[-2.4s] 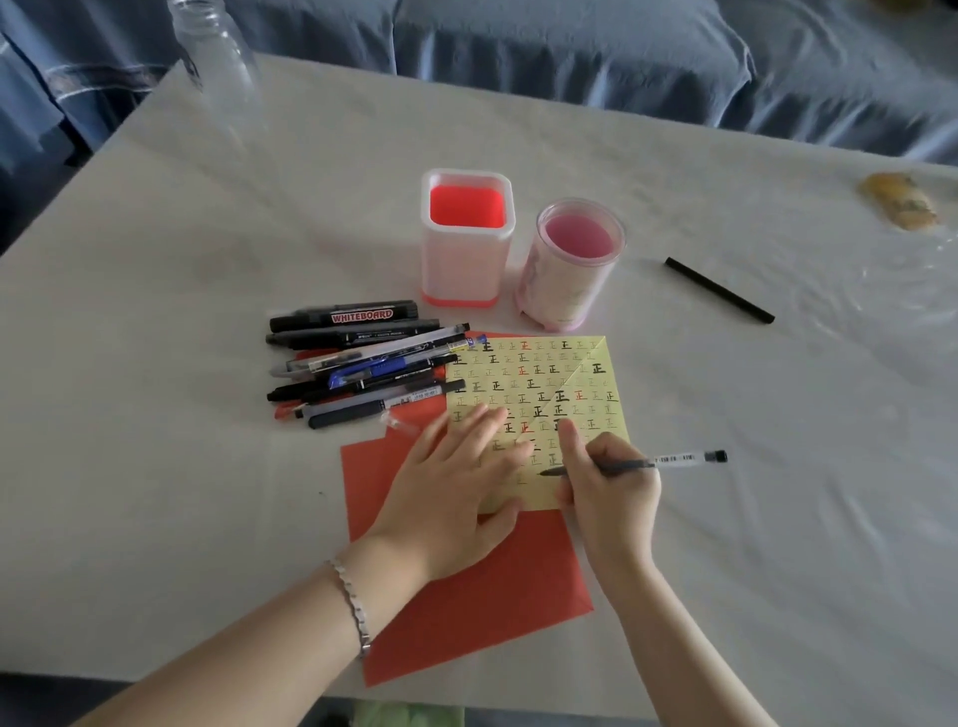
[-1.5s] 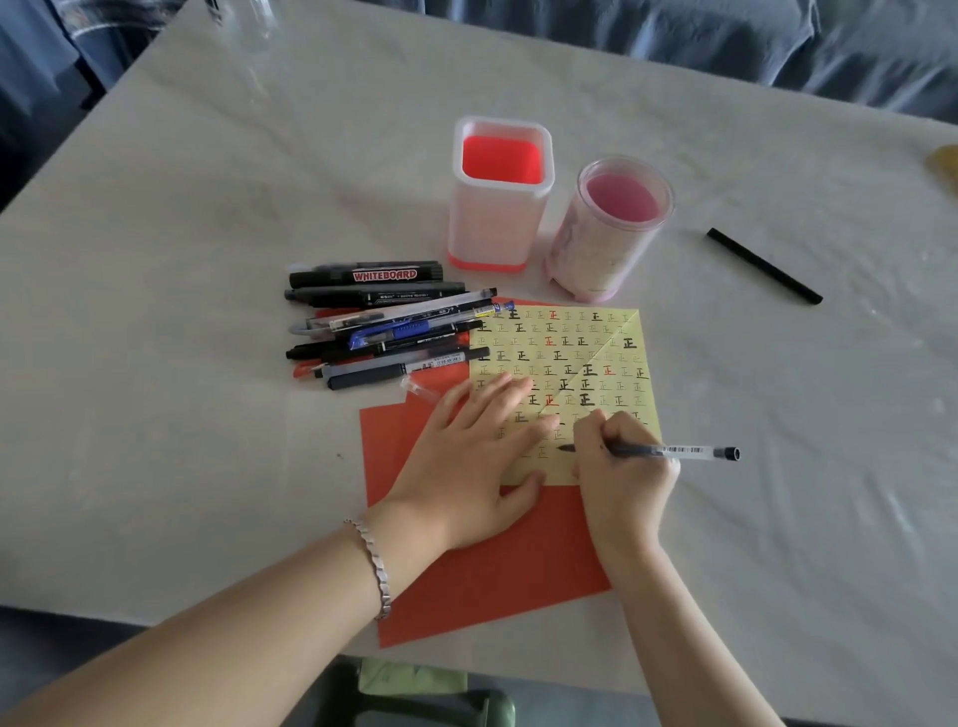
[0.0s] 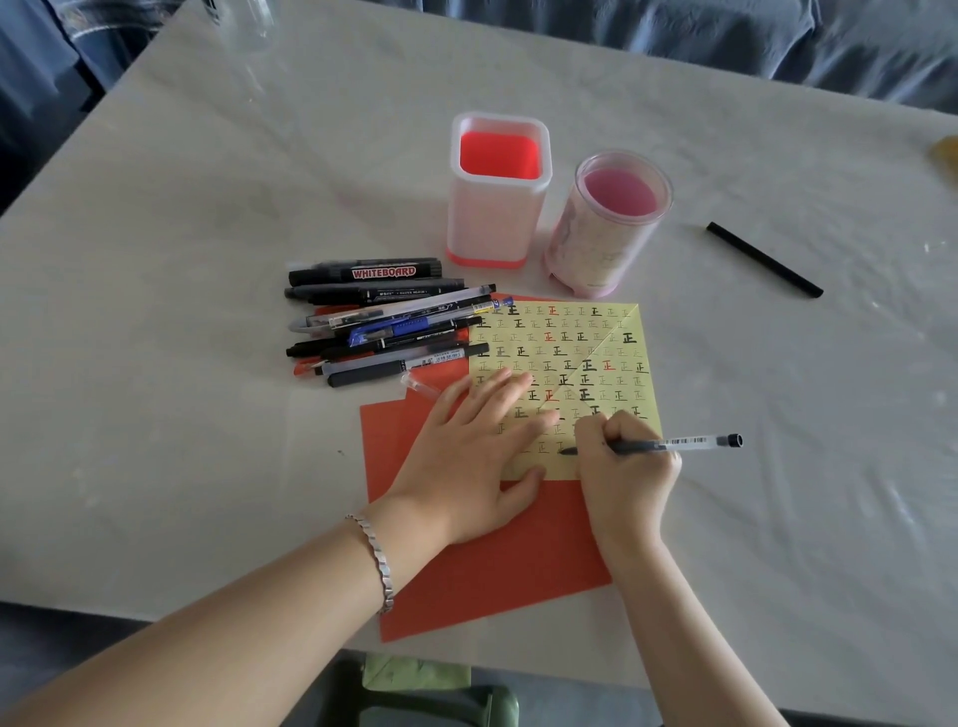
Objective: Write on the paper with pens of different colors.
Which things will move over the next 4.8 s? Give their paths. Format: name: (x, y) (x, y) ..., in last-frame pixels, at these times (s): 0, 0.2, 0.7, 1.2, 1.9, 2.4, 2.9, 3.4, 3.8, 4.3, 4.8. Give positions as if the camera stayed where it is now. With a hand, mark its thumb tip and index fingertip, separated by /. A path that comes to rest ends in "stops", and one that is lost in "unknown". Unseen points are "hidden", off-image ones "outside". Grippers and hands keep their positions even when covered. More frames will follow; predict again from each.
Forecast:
black gel pen with clear barrel: (653, 445) (663, 447) (686, 467) (659, 484) (752, 502) (710, 494) (676, 447) (524, 337) (473, 350) (475, 357) (480, 370)
clear pen cap: (421, 385) (421, 385) hidden hidden (544, 433) (557, 464) (559, 457) hidden hidden hidden hidden
black brush pen with gold lettering: (765, 259) (765, 259) (765, 259) (765, 259) (765, 259) (765, 259) (765, 259) (765, 259) (756, 272) (690, 328) (671, 391)
black pen cap: hidden hidden hidden hidden hidden hidden hidden hidden hidden (607, 321) (570, 395)
left hand: (538, 464)/(552, 416) (538, 465)/(551, 417) (473, 432)/(501, 393) (407, 421)/(419, 389) (540, 424)/(556, 417) (587, 474)/(605, 462) (575, 457)/(585, 476) (463, 352)/(462, 341) (411, 374)/(421, 351) (619, 358)/(614, 281) (626, 403)/(614, 413)
right hand: (590, 425)/(609, 461) (603, 429)/(623, 463) (607, 410)/(613, 452) (580, 437)/(581, 449) (734, 427)/(645, 460) (661, 413)/(641, 485) (620, 392)/(618, 443) (720, 288)/(733, 262) (792, 293)/(788, 269) (743, 339)/(738, 305) (629, 354)/(633, 395)

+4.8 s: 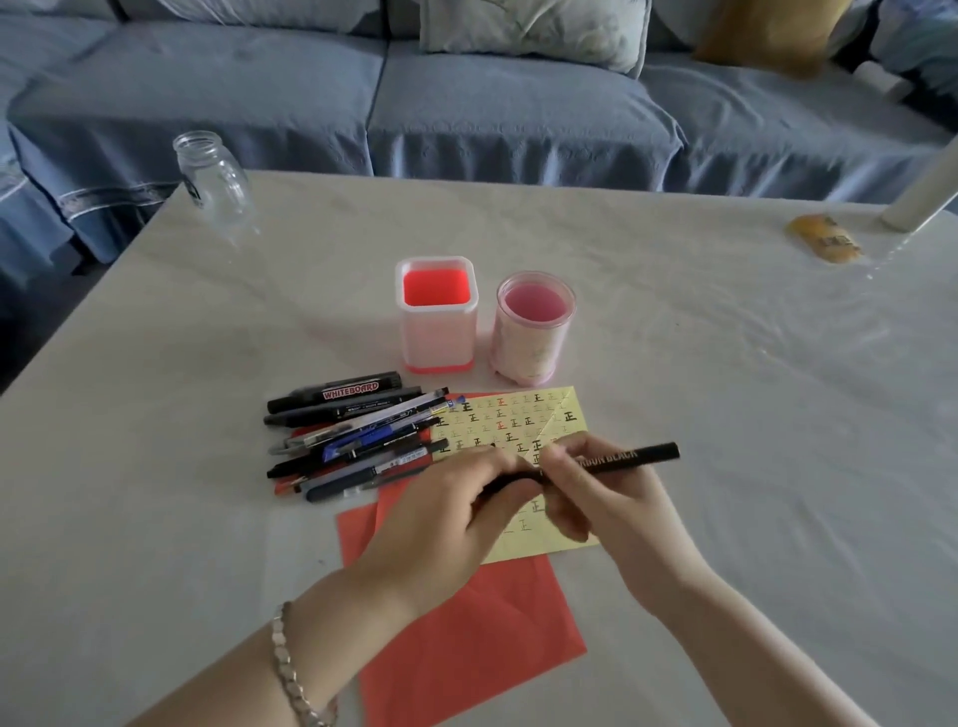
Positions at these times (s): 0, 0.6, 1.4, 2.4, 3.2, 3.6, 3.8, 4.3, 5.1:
black brush pen with gold lettering: (581, 468) (603, 506) (659, 503) (604, 515) (603, 513) (606, 514) stops
black pen cap: (497, 484) (479, 539) (377, 497) stops
left hand: (546, 484)/(543, 492) (514, 523)/(516, 513) (511, 570)/(529, 545) (516, 579)/(542, 555) (516, 578)/(540, 555) (516, 576)/(540, 554) (516, 576)/(540, 554) (516, 576)/(540, 554) (497, 560)/(516, 535)
right hand: (537, 444)/(551, 476) (554, 469)/(586, 520) (613, 463)/(604, 484) (566, 487)/(585, 531) (567, 487)/(586, 530) (569, 491)/(590, 532) (571, 490)/(591, 533) (570, 494)/(589, 534) (564, 477)/(576, 524)

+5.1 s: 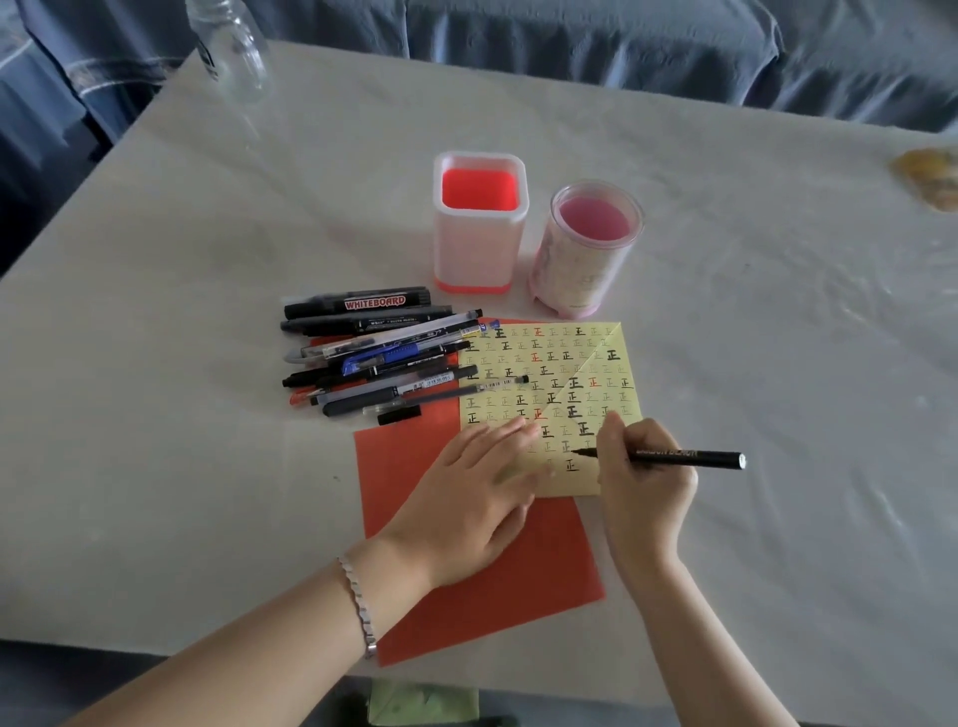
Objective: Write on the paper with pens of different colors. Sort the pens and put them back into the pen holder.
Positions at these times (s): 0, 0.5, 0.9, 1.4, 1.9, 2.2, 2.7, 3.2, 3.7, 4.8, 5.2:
black brush pen with gold lettering: (660, 457) (617, 439) (631, 433) (684, 434) (650, 448) (682, 443) (538, 403) (629, 178) (561, 155) stops
black pen cap: (398, 415) (411, 415) (434, 408) (488, 410) (507, 433) (558, 455) (488, 398) hidden hidden hidden hidden
blue pen and white pen bunch: (392, 354) (392, 354) (392, 354) (392, 354) (392, 354) (392, 354) (392, 354) (392, 354) (400, 343) (522, 41) (464, 147)
left hand: (521, 490)/(544, 468) (394, 444)/(391, 427) (437, 418)/(432, 410) (494, 418)/(511, 395) (536, 442)/(541, 437) (545, 444)/(553, 485) (518, 400)/(516, 390) (379, 406)/(372, 363) (389, 384)/(381, 348) (379, 245)/(390, 260) (384, 254)/(387, 253)
right hand: (605, 413)/(613, 464) (549, 407)/(565, 433) (599, 387)/(567, 414) (660, 362)/(586, 405) (594, 385)/(565, 435) (609, 403)/(577, 455) (513, 421)/(512, 374) (617, 205)/(615, 209) (469, 360)/(461, 307) (490, 62)/(510, 95) (463, 160)/(481, 147)

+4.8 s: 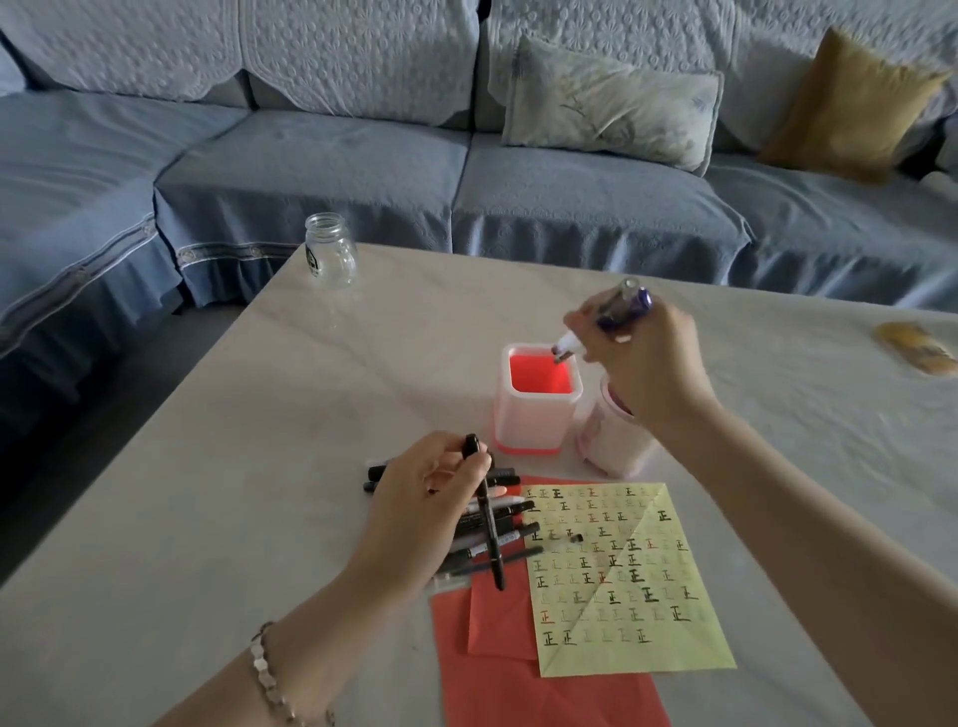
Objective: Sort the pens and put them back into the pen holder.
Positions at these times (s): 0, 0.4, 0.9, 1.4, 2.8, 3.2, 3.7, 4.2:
black gel pen with clear barrel: (512, 558) (512, 558) (512, 558) (512, 558) (536, 504) (587, 546) (602, 325) hidden
clear pen cap: (451, 577) (451, 577) hidden hidden hidden (567, 454) (635, 286) hidden
blue pen and white pen bunch: (602, 321) (546, 367) (559, 368) stops
slim black marker: (485, 510) (486, 500) (693, 365) (645, 394) (637, 385) stops
gray gel pen with white label: (482, 547) (482, 547) (482, 547) (482, 547) (517, 503) (568, 544) (591, 320) hidden
left hand: (488, 444)/(495, 456) (486, 447)/(488, 447) (520, 504)/(509, 473) (467, 616)/(448, 568) (554, 509)/(553, 503) (567, 462)/(580, 478) (435, 613)/(429, 558) (412, 628)/(414, 571)
right hand: (566, 314)/(578, 332) (534, 363)/(545, 351) (667, 346)/(647, 377) (625, 381)/(642, 352) (544, 520)/(521, 514) (551, 503)/(541, 528) (589, 301)/(591, 304) (568, 385)/(558, 369)

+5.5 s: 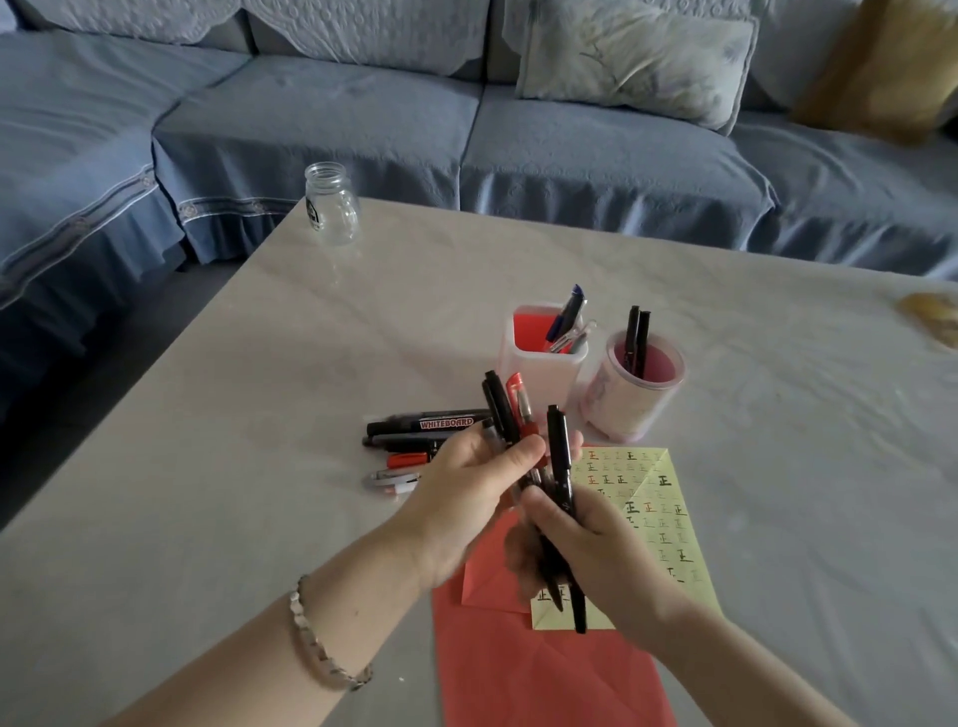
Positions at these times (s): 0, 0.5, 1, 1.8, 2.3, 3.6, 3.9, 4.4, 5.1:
red gel pen: (530, 442) (517, 502) (568, 417) (543, 294) (546, 339) stops
black marker with clip: (569, 517) (624, 471) (630, 405) (692, 314) (684, 341) (656, 361) (656, 361) hidden hidden
black pen: (522, 480) (500, 486) (604, 411) (680, 320) hidden (615, 353) (615, 353) hidden hidden
white and pink pen bunch: (401, 480) (401, 480) (401, 480) (401, 480) (401, 480) (468, 437) (525, 447) (665, 276) (564, 336)
red-capped marker: (434, 457) (434, 457) (434, 457) hidden hidden (463, 470) (500, 505) (427, 428) (489, 414)
left hand: (544, 443)/(563, 434) (521, 420)/(535, 423) (579, 442)/(585, 387) (554, 283)/(555, 268) (538, 332)/(519, 276) (421, 433)/(406, 399) (505, 431)/(520, 431) (454, 379)/(473, 370) (508, 366)/(523, 356)
right hand: (517, 486)/(519, 529) (579, 451)/(560, 471) (574, 396)/(594, 454) (659, 311)/(668, 285) (641, 362)/(632, 345) (462, 471)/(461, 484) (490, 460)/(482, 516) (589, 275)/(599, 277) (569, 334)/(559, 324)

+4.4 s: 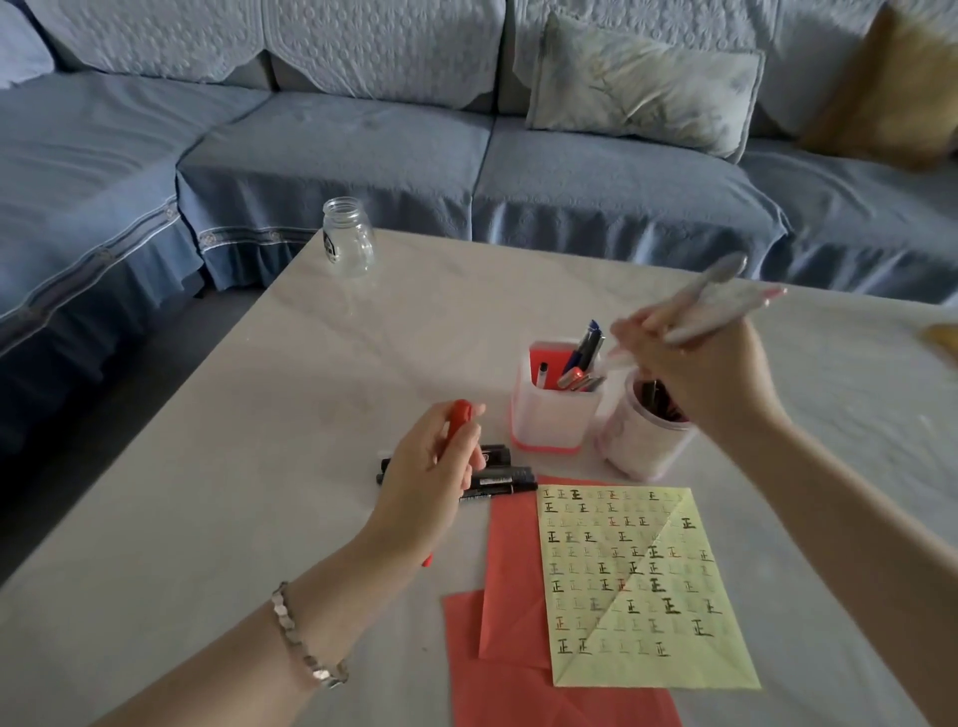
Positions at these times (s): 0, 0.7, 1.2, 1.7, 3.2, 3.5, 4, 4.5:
white and pink pen bunch: (689, 316) (583, 372) stops
red-capped marker: (446, 472) (510, 457) (750, 350) (691, 404) (692, 407) (692, 407) hidden hidden
dark blue pen with frosted cap: hidden hidden hidden hidden (549, 516) (561, 497) (569, 327) (565, 358)
gray and black marker pair: (482, 483) hidden hidden (476, 483) (622, 549) (734, 434) (725, 350) (684, 365)
left hand: (473, 420)/(493, 411) (528, 407)/(543, 397) (529, 446)/(534, 415) (434, 555)/(425, 497) (525, 436)/(544, 432) (539, 416)/(562, 418) (560, 283)/(577, 280) (559, 335)/(569, 313)
right hand: (611, 316)/(621, 320) (590, 375)/(579, 364) (728, 347)/(770, 315) (682, 411)/(676, 376) (590, 515)/(545, 544) (717, 417)/(688, 441) (688, 354)/(685, 330) (677, 379)/(668, 356)

